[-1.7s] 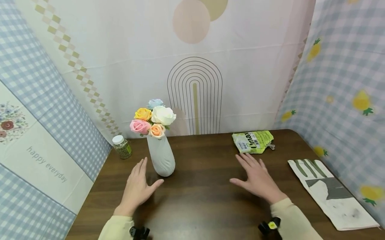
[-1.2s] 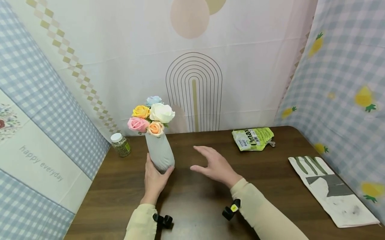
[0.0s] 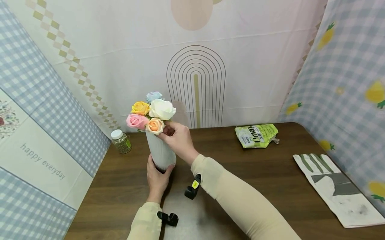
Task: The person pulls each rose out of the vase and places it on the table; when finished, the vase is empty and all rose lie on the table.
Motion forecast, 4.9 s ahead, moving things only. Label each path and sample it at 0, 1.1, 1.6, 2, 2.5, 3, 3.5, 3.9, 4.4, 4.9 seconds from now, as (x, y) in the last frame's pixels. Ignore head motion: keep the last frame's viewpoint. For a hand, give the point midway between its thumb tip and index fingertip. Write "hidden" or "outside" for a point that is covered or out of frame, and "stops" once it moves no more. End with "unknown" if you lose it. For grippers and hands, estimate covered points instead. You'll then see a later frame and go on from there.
peach rose: (155, 126) (150, 120) (150, 121) (158, 120) (157, 109) (210, 109) (273, 117) (283, 116) (280, 133) (278, 146)
right hand: (160, 132) (155, 123) (155, 127) (160, 128) (161, 117) (193, 109) (251, 116) (277, 131) (283, 147) (286, 157)

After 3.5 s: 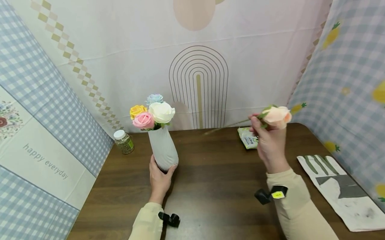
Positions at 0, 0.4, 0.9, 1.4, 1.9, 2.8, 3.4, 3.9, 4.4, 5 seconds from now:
peach rose: (277, 117) (287, 116) (284, 134) (281, 147) (276, 152) (278, 153) stops
right hand: (255, 116) (281, 132) (287, 148) (290, 159) (285, 165) stops

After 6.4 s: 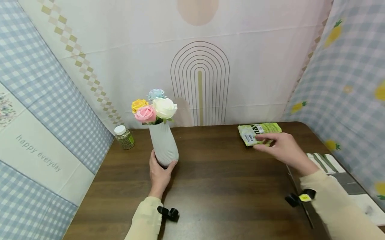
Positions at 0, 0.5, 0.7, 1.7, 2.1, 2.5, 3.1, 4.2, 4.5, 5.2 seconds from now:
white rose: (165, 108) (165, 108) (165, 108) (162, 103) (162, 90) (163, 86) (178, 90) (212, 90) (221, 86) (235, 90)
right hand: (255, 142) (187, 126) (173, 123) (162, 114) (162, 104) (162, 102) (169, 102) (195, 95) (202, 92) (215, 96)

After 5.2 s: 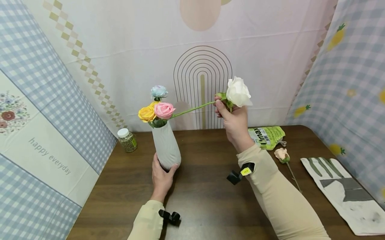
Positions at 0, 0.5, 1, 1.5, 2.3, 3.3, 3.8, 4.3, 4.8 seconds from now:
white rose: (238, 93) (239, 89) (249, 93) (266, 108) (259, 125) (267, 145) (264, 151) stops
right hand: (218, 99) (218, 98) (228, 97) (247, 114) (257, 138) (270, 159) (268, 165) stops

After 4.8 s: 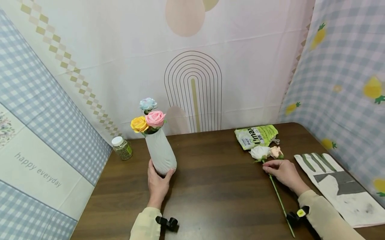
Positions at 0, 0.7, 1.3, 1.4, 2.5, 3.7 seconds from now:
pink rose: (155, 119) (155, 119) (155, 119) (155, 119) (155, 119) (161, 104)
right hand: (264, 166) (265, 166) (236, 149) (217, 146) (157, 130) (160, 118)

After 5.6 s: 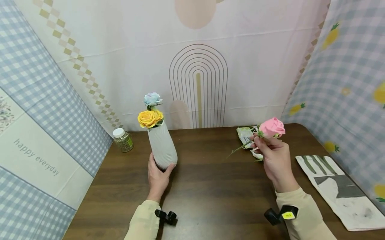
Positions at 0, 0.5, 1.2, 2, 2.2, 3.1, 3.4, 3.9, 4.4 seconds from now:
pink rose: (272, 128) (266, 133) (247, 124) (242, 143) (246, 147) (244, 151) stops
right hand: (256, 136) (246, 145) (247, 143) (248, 159) (251, 162) (249, 165) (249, 166) (250, 167) (249, 162)

